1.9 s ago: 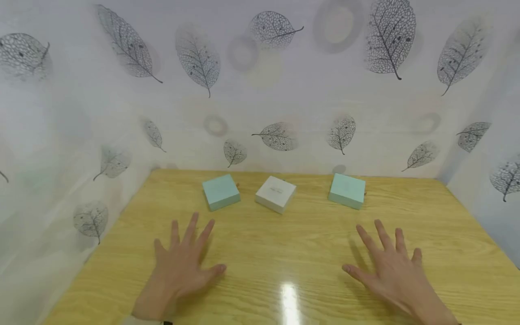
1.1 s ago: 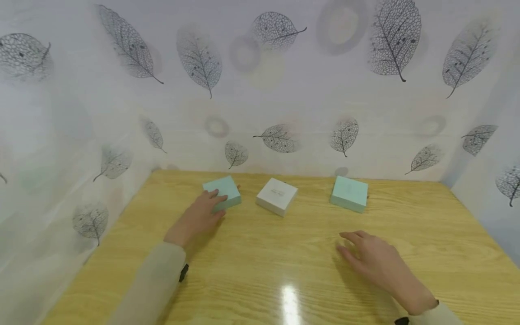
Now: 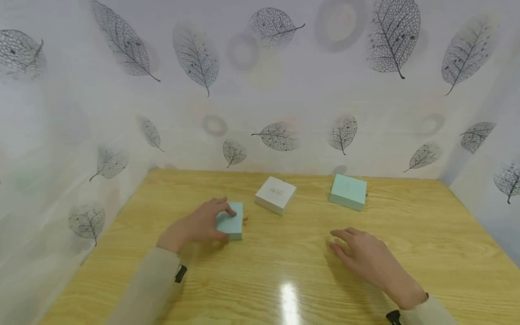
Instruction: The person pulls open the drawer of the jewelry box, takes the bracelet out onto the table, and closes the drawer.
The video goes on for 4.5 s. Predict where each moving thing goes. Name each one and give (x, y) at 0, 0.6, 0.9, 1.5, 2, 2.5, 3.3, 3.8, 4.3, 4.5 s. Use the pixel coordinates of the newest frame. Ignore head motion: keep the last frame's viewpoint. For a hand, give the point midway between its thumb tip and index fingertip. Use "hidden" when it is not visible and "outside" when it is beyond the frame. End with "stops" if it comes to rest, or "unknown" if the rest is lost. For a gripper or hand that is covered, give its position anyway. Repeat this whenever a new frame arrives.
light blue drawer jewelry box: (227, 220) (232, 228) (239, 233) (257, 241) (264, 244) (271, 243) stops
left hand: (231, 229) (236, 237) (242, 243) (260, 252) (268, 255) (274, 252) (272, 250) stops
right hand: (331, 242) (324, 242) (318, 240) (297, 235) (288, 240) stops

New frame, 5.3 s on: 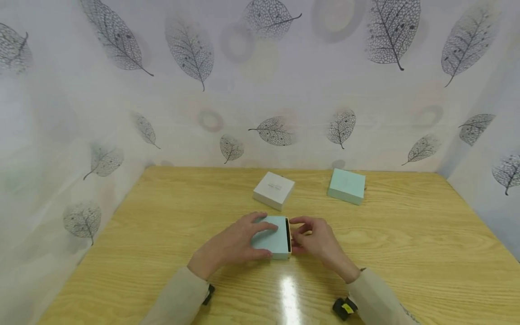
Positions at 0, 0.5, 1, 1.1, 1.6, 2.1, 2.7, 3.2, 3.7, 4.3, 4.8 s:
right hand: (292, 230) (293, 229) (295, 230) (296, 230) (298, 231) (301, 231) (303, 231) (305, 231) (308, 231) stops

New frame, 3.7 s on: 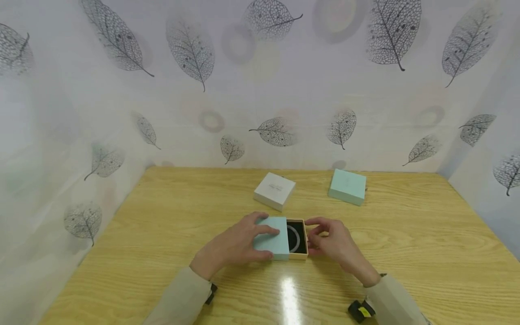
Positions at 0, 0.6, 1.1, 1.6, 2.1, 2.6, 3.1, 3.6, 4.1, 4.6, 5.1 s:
pale bangle bracelet: (292, 238) (293, 238) (294, 238) (294, 238) (296, 239) (299, 239) (300, 239) stops
right hand: (308, 232) (310, 232) (312, 232) (314, 233) (317, 233) (320, 233) (322, 233) (323, 233) (324, 233) stops

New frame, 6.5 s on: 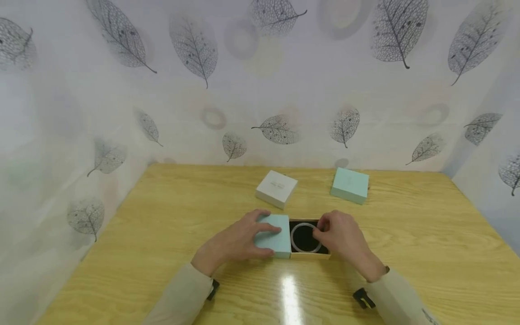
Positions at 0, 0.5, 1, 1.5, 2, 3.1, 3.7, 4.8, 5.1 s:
pale bangle bracelet: (306, 237) (307, 236) (308, 234) (309, 225) (302, 212) (276, 198) (270, 192) (237, 188) (234, 190)
right hand: (317, 233) (313, 225) (317, 224) (319, 217) (312, 206) (285, 191) (277, 182) (243, 180) (240, 182)

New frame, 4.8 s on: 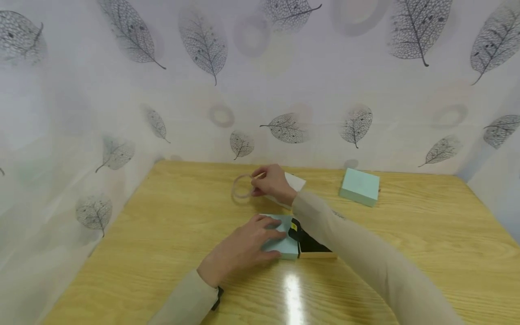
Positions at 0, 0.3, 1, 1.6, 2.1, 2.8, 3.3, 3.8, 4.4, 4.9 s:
pale bangle bracelet: (245, 187) (242, 189) (255, 188) (250, 186) stops
right hand: (251, 180) (247, 181) (260, 179) (259, 180) (261, 181) (261, 183) (268, 184) (293, 194) (322, 212) (337, 224)

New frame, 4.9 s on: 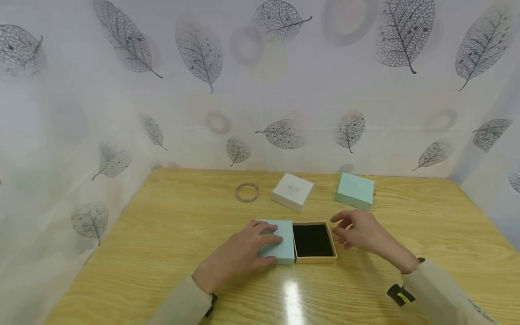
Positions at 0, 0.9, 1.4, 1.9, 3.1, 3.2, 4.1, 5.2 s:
right hand: (332, 227) (331, 236) (330, 235) (328, 235) (320, 236) (320, 235) (314, 236) (311, 236)

